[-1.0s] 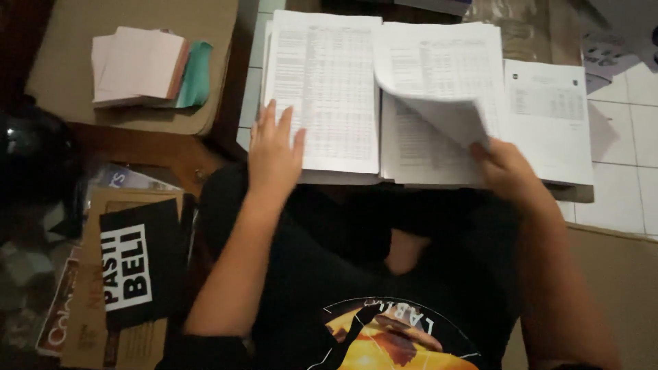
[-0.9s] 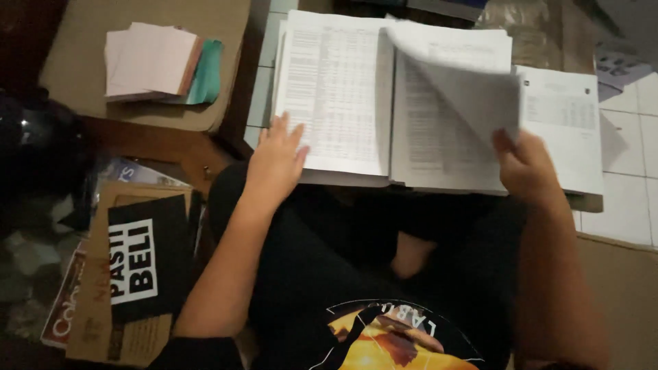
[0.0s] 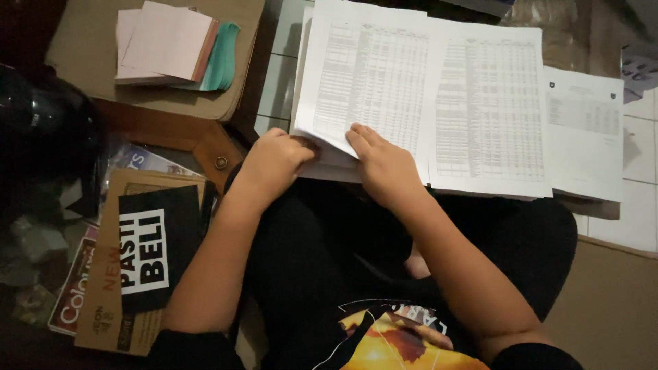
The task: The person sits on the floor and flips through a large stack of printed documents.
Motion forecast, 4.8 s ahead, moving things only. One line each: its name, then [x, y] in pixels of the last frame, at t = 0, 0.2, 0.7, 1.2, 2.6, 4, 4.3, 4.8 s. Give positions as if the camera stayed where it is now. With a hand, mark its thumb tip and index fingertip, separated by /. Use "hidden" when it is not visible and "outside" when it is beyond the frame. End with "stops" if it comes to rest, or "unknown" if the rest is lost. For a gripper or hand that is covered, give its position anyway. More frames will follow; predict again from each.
bunch of printed white sheets: [362, 77] [368, 79] [605, 84] [487, 107] [376, 74] [639, 76] [495, 103] [488, 77]
left hand: [303, 162]/[307, 162] [323, 141]/[324, 138] [452, 196]/[443, 177] [443, 170]/[439, 181] [318, 174]/[313, 160] [457, 190]/[441, 171] [432, 178]/[429, 180] [358, 147]/[355, 135]
right hand: [360, 155]/[350, 138] [354, 154]/[347, 130] [620, 122]/[619, 90] [494, 184]/[475, 162] [373, 136]/[361, 123] [638, 114]/[604, 124] [497, 173]/[476, 156] [532, 146]/[526, 158]

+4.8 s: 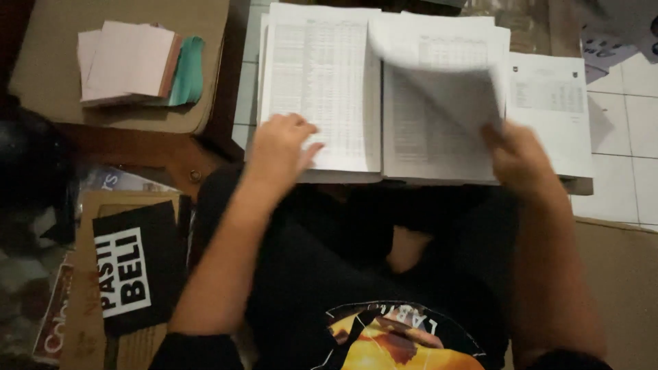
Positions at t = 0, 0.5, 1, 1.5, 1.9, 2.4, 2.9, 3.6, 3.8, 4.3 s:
bunch of printed white sheets: [440, 67] [318, 79] [411, 46] [450, 89] [447, 84] [330, 70] [317, 75] stops
left hand: [320, 146]/[316, 135] [282, 163]/[282, 161] [382, 145]/[386, 138] [398, 166]/[394, 172] [388, 158]/[387, 138] [285, 169]/[282, 162] [274, 170]/[269, 152] [264, 149]/[263, 147] [274, 144]/[268, 138] [272, 154]/[255, 135]
right hand: [488, 130]/[485, 143] [318, 146]/[309, 134] [437, 91]/[429, 91] [461, 157]/[444, 141] [470, 158]/[453, 130] [337, 121]/[319, 108] [335, 141]/[316, 131] [330, 137]/[315, 130] [327, 138]/[316, 132] [322, 136]/[316, 136]

